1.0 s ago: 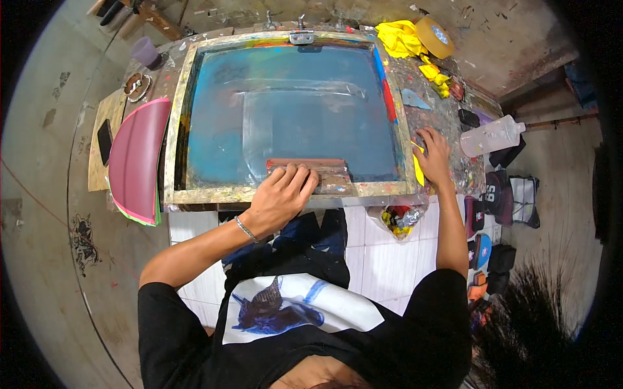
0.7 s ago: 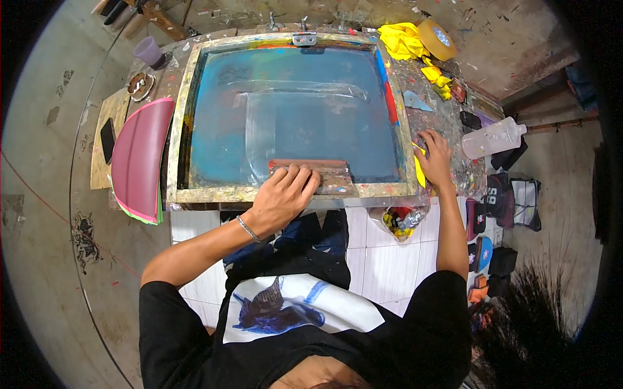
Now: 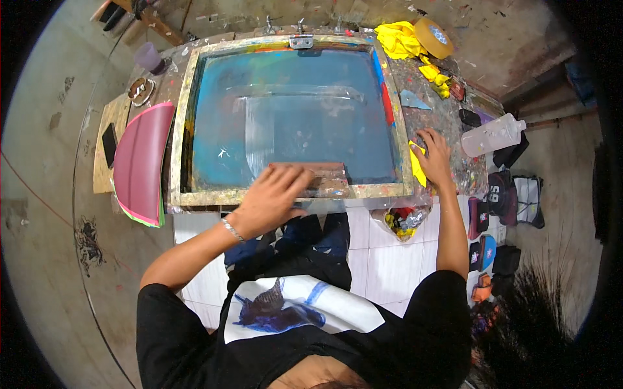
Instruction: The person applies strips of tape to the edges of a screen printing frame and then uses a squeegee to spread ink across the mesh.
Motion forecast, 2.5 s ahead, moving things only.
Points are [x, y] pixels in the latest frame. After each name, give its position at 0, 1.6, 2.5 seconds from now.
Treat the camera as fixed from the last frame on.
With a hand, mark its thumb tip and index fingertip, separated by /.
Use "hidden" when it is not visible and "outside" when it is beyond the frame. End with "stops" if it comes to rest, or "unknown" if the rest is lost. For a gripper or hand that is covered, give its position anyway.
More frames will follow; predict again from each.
left hand: [296, 206]/[302, 174] [260, 206]/[251, 185] [263, 207]/[255, 187]
right hand: [414, 147]/[420, 132] [424, 155]/[429, 141] unknown

